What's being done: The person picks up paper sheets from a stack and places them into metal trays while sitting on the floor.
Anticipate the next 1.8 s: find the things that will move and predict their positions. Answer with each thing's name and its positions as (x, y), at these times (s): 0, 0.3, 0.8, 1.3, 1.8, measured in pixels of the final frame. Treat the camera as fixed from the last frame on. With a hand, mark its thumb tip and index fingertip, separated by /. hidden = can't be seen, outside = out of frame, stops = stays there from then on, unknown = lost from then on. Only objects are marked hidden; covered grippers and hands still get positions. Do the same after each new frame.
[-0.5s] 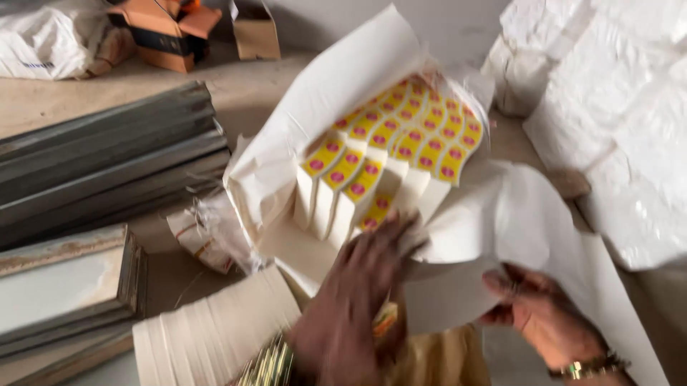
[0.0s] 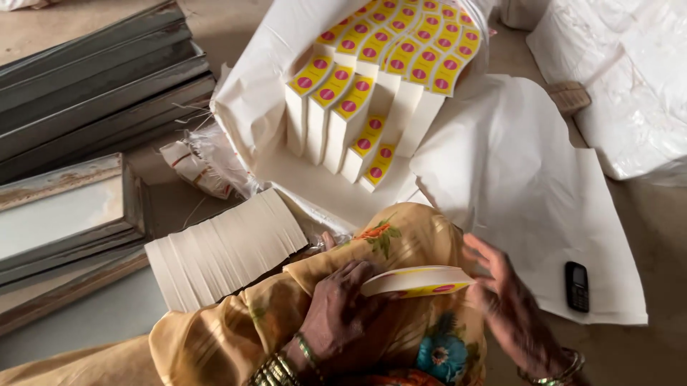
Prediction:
bundle of yellow printed paper sheets: (419, 282) (420, 297) (413, 286) (412, 295) (401, 288)
left hand: (388, 300)/(384, 274) (399, 317)/(392, 265) (391, 314)/(397, 278) (376, 310)/(377, 276) (374, 309)/(356, 267)
right hand: (475, 270)/(475, 240) (439, 308)/(450, 267) (434, 301)/(439, 265) (437, 304)/(439, 273) (425, 306)/(443, 258)

